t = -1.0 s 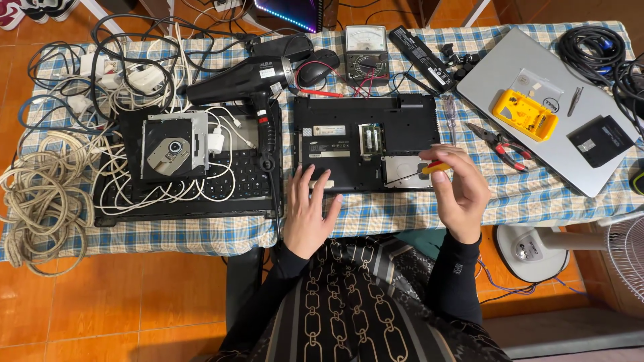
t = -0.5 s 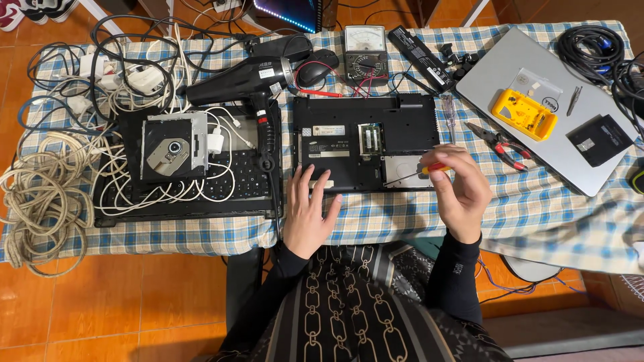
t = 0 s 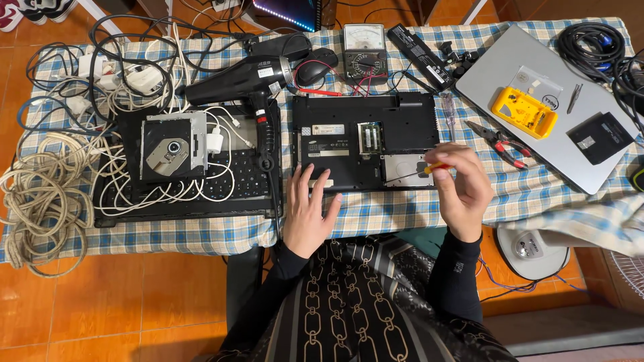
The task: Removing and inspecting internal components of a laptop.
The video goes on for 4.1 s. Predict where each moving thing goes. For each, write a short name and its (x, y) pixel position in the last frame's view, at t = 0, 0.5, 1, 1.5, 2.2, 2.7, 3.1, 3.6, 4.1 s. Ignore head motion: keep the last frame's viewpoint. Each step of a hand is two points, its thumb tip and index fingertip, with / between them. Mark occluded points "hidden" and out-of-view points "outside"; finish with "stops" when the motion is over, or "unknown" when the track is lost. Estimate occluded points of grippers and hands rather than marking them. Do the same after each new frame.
right hand: (433, 169)/(438, 158) (430, 169)/(433, 161) (432, 169)/(435, 154) (435, 168)/(435, 155) (429, 166)/(432, 154) (426, 162)/(429, 147) (414, 161)/(424, 147) (417, 165)/(425, 152) (423, 170)/(424, 157)

